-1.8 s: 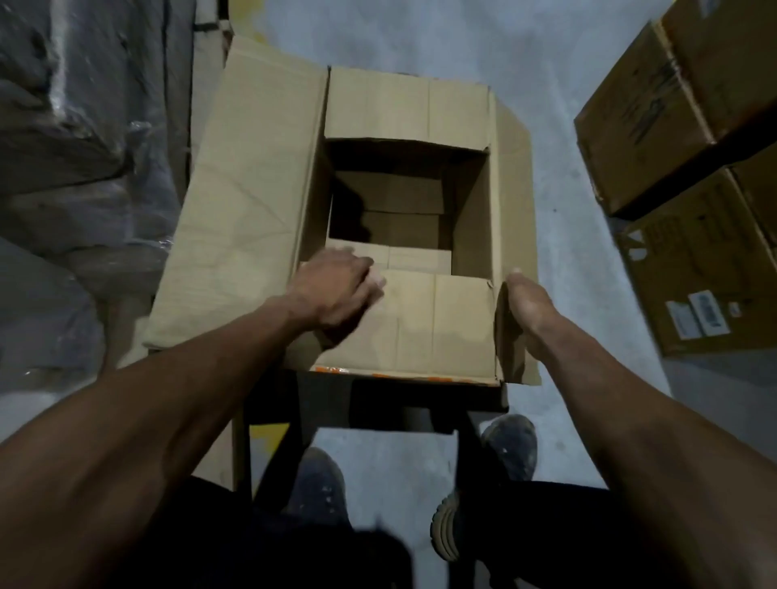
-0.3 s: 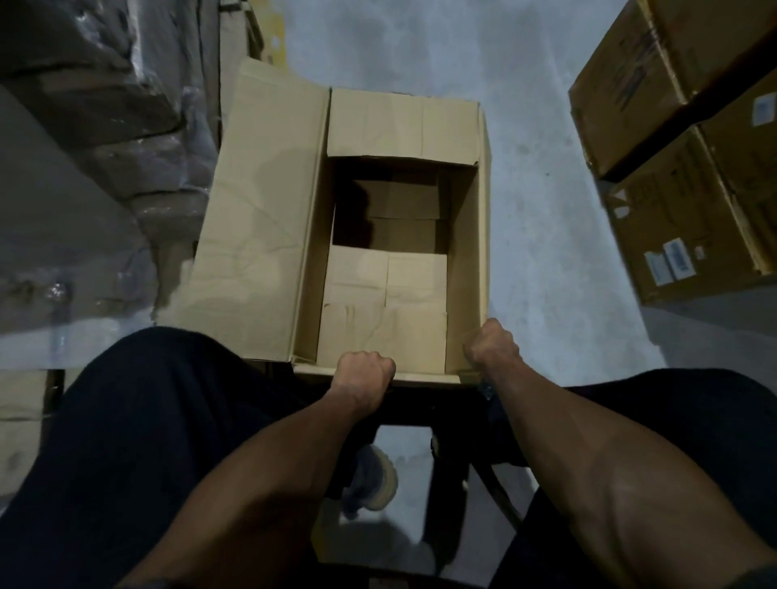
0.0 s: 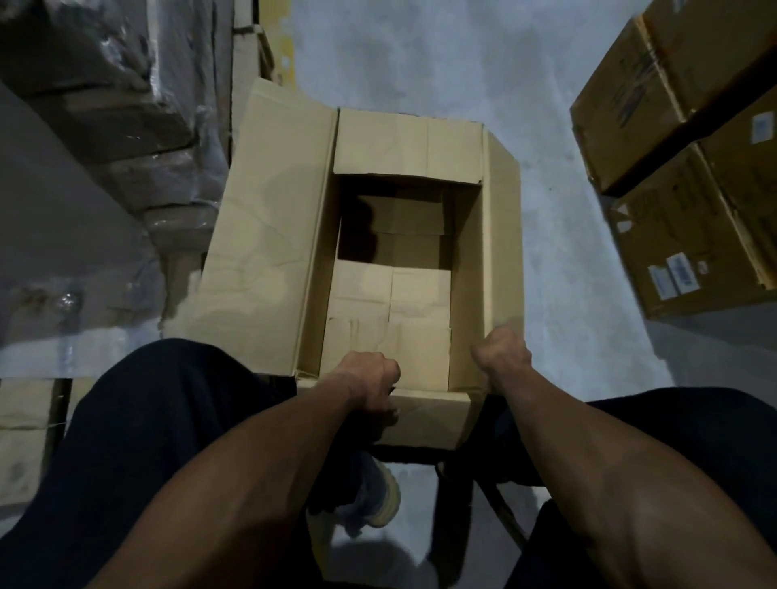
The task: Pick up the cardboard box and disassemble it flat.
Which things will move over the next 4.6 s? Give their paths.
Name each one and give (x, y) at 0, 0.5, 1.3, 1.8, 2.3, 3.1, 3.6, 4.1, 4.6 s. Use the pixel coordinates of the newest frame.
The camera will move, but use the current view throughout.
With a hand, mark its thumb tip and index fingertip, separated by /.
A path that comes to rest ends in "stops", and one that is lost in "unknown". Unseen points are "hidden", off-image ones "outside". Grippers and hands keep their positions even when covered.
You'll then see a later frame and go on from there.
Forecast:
cardboard box with orange tape and striped hazard label: (398, 267) (404, 276) (404, 216) (402, 223) (406, 226) (402, 259) (415, 238) (448, 211) (449, 211)
left hand: (403, 407)/(389, 382) (387, 165)/(389, 193) (442, 102)/(413, 76) (424, 130)/(414, 118) (393, 146)/(384, 106) (328, 236)/(323, 235) (326, 216)/(326, 220) (339, 172)/(316, 165) (456, 331)/(448, 308)
right hand: (478, 349)/(488, 348) (470, 214)/(507, 206) (472, 220)/(486, 213) (473, 217)/(486, 211) (475, 218)/(488, 213) (475, 267)/(486, 260) (508, 246)/(516, 239) (578, 224)/(584, 215) (580, 212)/(584, 204)

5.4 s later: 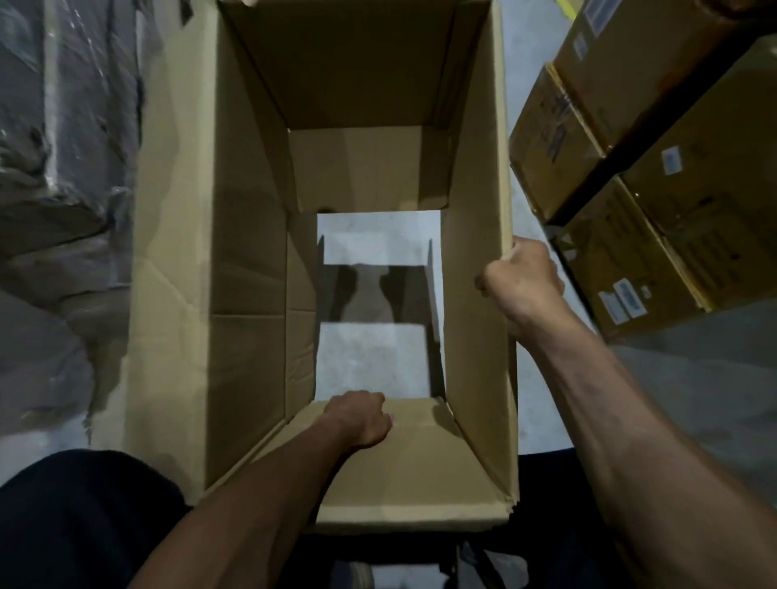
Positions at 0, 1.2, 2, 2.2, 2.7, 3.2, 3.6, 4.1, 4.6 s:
cardboard box with orange tape and striped hazard label: (358, 267) (417, 283) (445, 282) (443, 268) (375, 218) (367, 134) (396, 151) (386, 223) (374, 221)
left hand: (392, 410)/(377, 400) (295, 301)/(283, 258) (421, 393)/(364, 308) (402, 345)/(372, 294) (347, 236)/(325, 251) (308, 113)/(284, 129) (294, 104)/(318, 137) (341, 286)/(335, 305) (258, 346)/(338, 393)
right hand: (484, 264)/(488, 252) (529, 251)/(544, 243) (464, 217)/(503, 193) (461, 218)/(490, 191) (408, 223)/(441, 193) (503, 275)/(540, 321) (511, 249)/(505, 249) (459, 278)/(458, 274) (453, 275)/(456, 263)

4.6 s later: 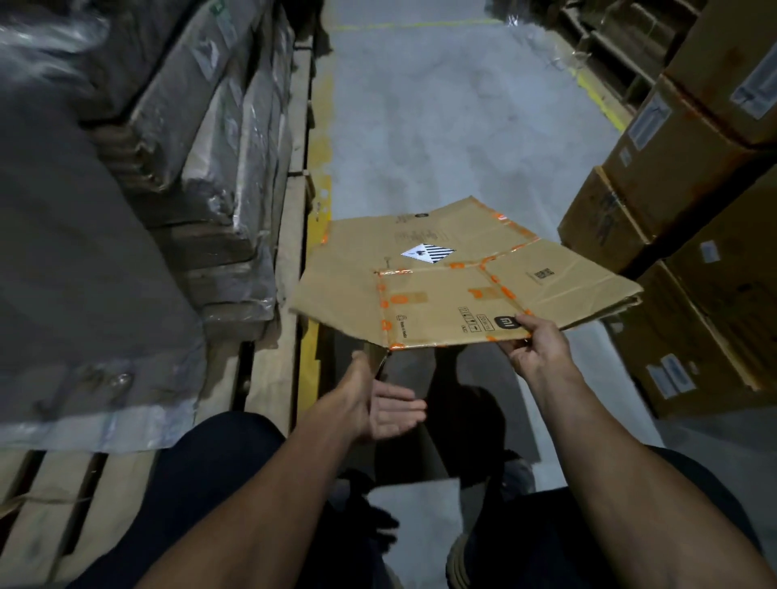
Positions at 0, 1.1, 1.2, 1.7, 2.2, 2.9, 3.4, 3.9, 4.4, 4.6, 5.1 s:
cardboard box with orange tape and striped hazard label: (449, 273) (444, 280) (443, 276) (453, 222) outside hidden hidden outside outside outside outside
left hand: (359, 351)/(412, 399) (354, 312)/(352, 321) (353, 320)/(345, 322) (355, 270)/(339, 275) outside unknown
right hand: (509, 321)/(512, 313) (522, 338)/(521, 330) (513, 339)/(512, 333) (533, 304)/(536, 301) (739, 6)/(676, 83) unknown

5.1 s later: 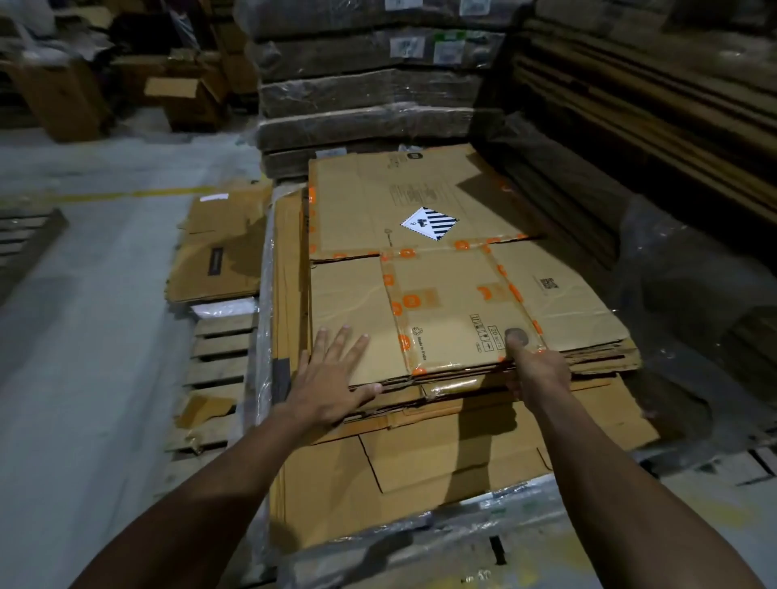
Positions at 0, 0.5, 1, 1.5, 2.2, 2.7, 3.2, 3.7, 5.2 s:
cardboard box with orange tape and striped hazard label: (437, 257) (423, 269) (423, 310) hidden hidden hidden hidden hidden hidden
left hand: (382, 385)/(363, 330) (456, 402)/(456, 358) outside unknown
right hand: (508, 334)/(518, 359) (550, 425)/(543, 442) outside unknown

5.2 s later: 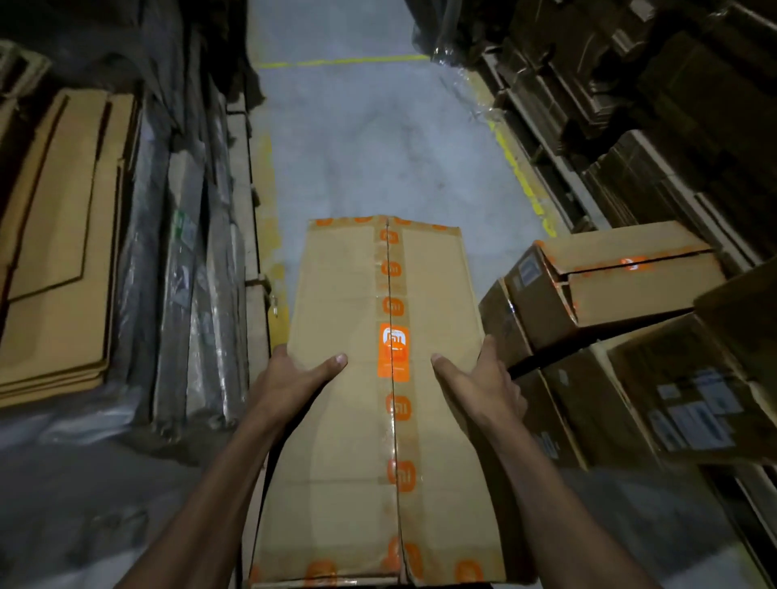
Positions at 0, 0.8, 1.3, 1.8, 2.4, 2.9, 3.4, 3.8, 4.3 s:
cardboard box with orange tape and white barcode label: (392, 389) (390, 439) (375, 438) (372, 452) (374, 466) (374, 465) (373, 546) outside (382, 549)
left hand: (337, 359)/(313, 349) (361, 427)/(329, 421) (351, 436)/(325, 428) (349, 471)/(327, 448) (353, 547)/(340, 495) (355, 538)/(338, 488) (353, 526)/(328, 482) (351, 513)/(321, 480) (363, 585)/(349, 503)
right hand: (437, 351)/(487, 334) (416, 419)/(441, 400) (399, 432)/(421, 414) (391, 465)/(411, 442) (395, 551)/(409, 498) (398, 532)/(411, 490) (406, 518)/(417, 490) (422, 508)/(434, 482) (425, 463)/(440, 433)

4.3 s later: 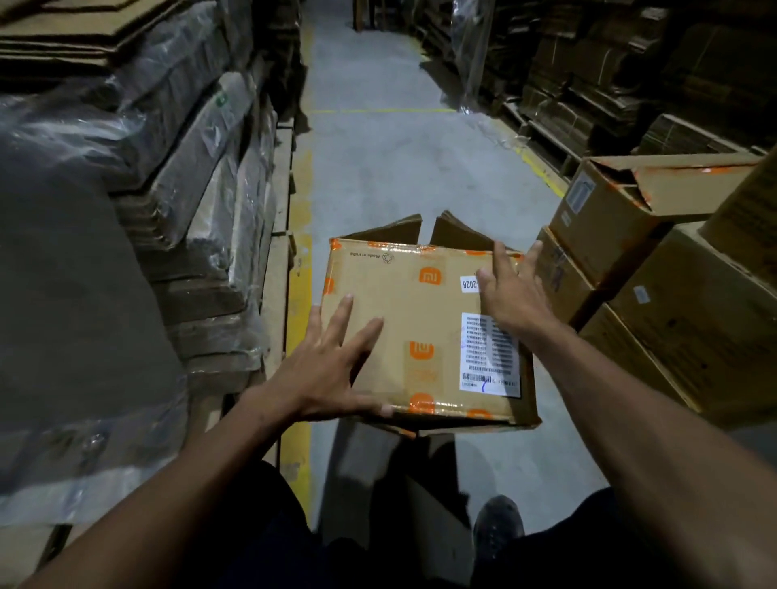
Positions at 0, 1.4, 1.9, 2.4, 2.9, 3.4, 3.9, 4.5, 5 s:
cardboard box with orange tape and white barcode label: (427, 330) (421, 419) (434, 396) (427, 360) (412, 396) (412, 394) (404, 399) (411, 399) (408, 365)
left hand: (393, 412)/(378, 314) (388, 298)/(337, 253) (389, 379)/(357, 375) (375, 368)/(353, 385) (373, 413)/(333, 406) (424, 429)/(407, 415) (341, 398)/(339, 387) (348, 419)/(326, 404) (341, 384)/(330, 384)
right hand: (484, 267)/(501, 240) (487, 293)/(522, 260) (474, 382)/(521, 369) (461, 379)/(498, 381) (444, 423)/(488, 404) (446, 419)/(491, 405) (445, 417)/(491, 403) (452, 419)/(489, 405) (441, 380)/(481, 368)

